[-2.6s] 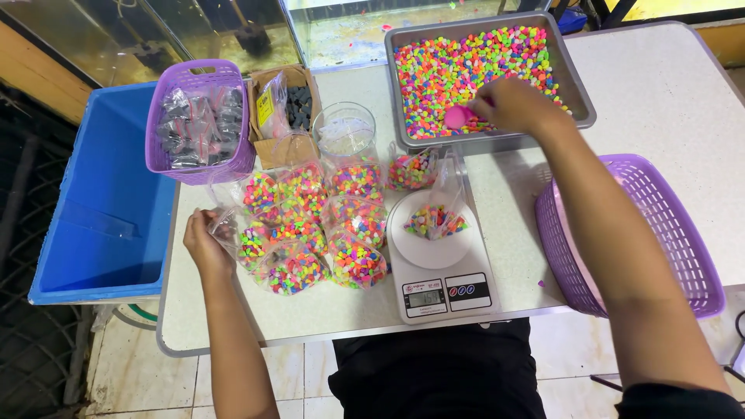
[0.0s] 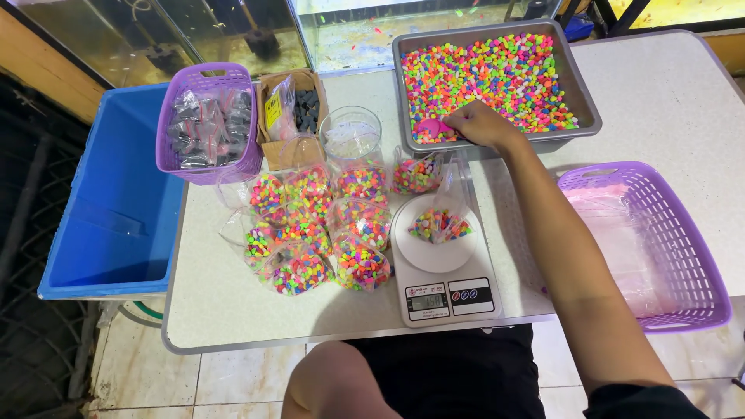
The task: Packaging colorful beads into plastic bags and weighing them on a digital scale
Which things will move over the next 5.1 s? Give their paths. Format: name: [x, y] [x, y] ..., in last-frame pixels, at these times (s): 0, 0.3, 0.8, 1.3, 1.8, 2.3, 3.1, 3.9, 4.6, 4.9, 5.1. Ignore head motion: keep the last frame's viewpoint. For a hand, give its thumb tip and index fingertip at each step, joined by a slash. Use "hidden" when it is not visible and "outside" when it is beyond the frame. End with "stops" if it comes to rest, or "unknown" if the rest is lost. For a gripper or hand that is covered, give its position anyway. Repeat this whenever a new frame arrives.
pink plastic scoop: [433, 127] [436, 129] [441, 113] [474, 156] [461, 183] [454, 180] [454, 171] [481, 160] [461, 177] [485, 179] [487, 172]
right hand: [450, 121]/[450, 136] [444, 120]/[465, 131] [456, 105]/[457, 125] [496, 138]/[504, 160] [477, 170]/[484, 187] [470, 165]/[476, 183] [476, 162]/[480, 169] [505, 164]/[507, 169] [464, 199]/[471, 199] [481, 202]/[483, 201] [486, 194]/[485, 194]

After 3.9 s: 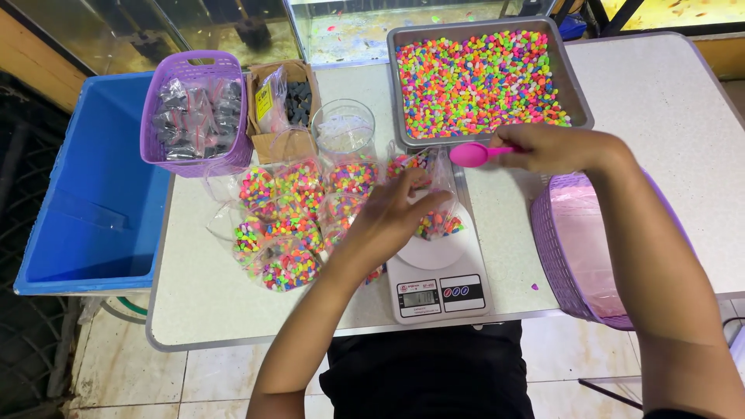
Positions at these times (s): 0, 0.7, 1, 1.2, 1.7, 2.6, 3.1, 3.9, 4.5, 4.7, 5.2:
pink plastic scoop: [475, 155] [455, 172] [479, 174] [481, 167] [464, 199] [467, 206] [468, 208] [467, 213] [465, 210] [467, 205] [484, 112]
left hand: [416, 213]/[443, 194] [416, 199]/[414, 206] [417, 208]/[414, 215] [416, 204]/[419, 212] [406, 202]/[427, 201] [446, 316]/[442, 304] [435, 314]/[434, 319] [453, 197]/[452, 192] [397, 210]/[395, 204] [382, 215]/[382, 206] [191, 198]/[183, 189]
right hand: [499, 160]/[500, 164] [458, 194]/[464, 194] [474, 197]/[477, 196] [479, 189]/[478, 189] [469, 207]/[456, 185] [479, 206]/[482, 202] [480, 210]/[475, 199] [480, 211]/[485, 208] [477, 207]/[481, 204] [479, 207]/[480, 199] [498, 119]/[503, 119]

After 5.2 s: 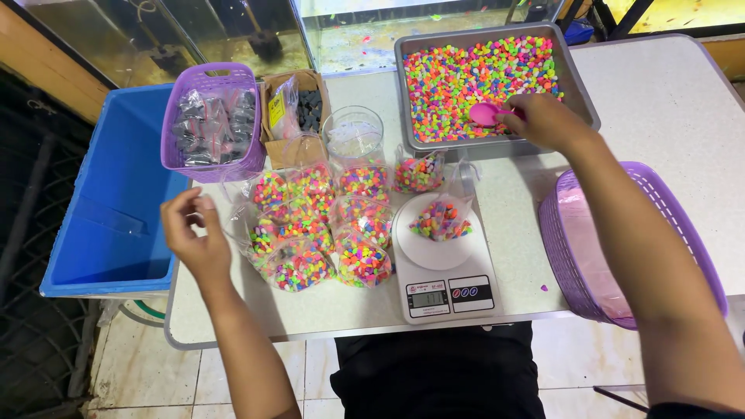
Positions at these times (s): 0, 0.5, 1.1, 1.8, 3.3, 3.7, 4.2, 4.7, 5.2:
pink plastic scoop: [488, 114] [464, 117] [459, 124] [474, 111] [463, 188] [487, 113] [433, 110] [430, 113] [431, 122]
left hand: [206, 198]/[199, 189] [209, 213]/[207, 211] [221, 212]/[220, 212] [224, 217]/[221, 213] [223, 216]/[228, 210] [236, 217]/[230, 211] [226, 216]/[229, 210] stops
right hand: [502, 121]/[507, 121] [472, 115]/[473, 123] [466, 121]/[468, 134] [489, 104]/[502, 121] [476, 175]/[481, 179] [498, 105]/[517, 120] [440, 109]/[442, 109] [441, 111]/[440, 119] [446, 116]/[447, 127]

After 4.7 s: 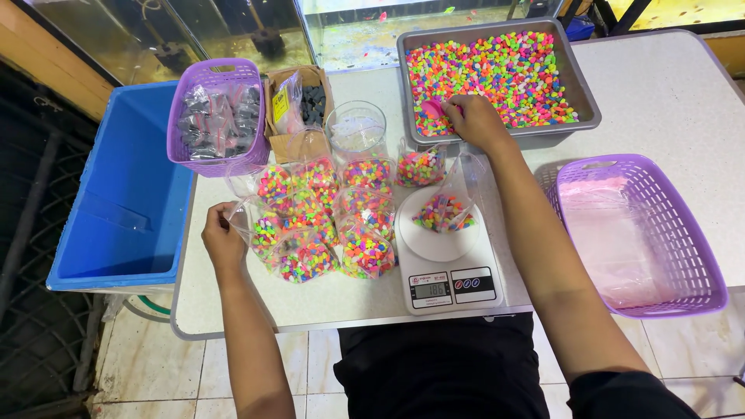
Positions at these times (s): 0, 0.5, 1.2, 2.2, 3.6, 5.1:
pink plastic scoop: [434, 108] [435, 118] [432, 120] [448, 92] [465, 191] [487, 77]
right hand: [445, 106]/[444, 114] [450, 111]/[451, 122] [446, 116]/[449, 129] [465, 87]/[464, 104] [477, 188]/[486, 195] [492, 80]/[498, 81]

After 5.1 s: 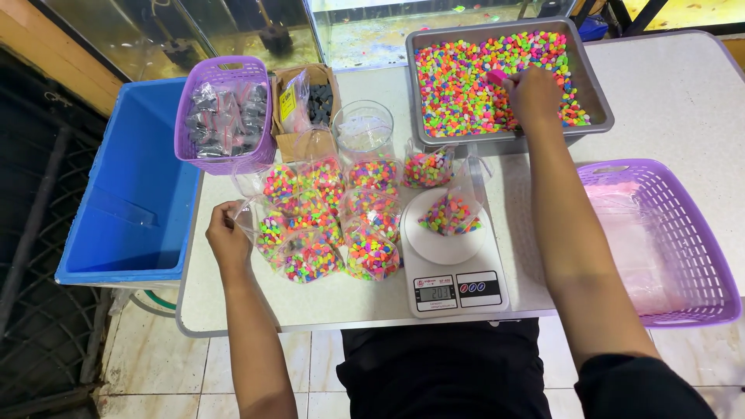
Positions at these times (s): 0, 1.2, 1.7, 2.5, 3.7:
pink plastic scoop: [498, 78] [475, 104] [479, 91] [495, 108] [482, 178]
right hand: [503, 81]/[509, 83] [490, 100]/[486, 114] [496, 90]/[495, 107] [514, 94]/[525, 116] [490, 168]/[513, 176]

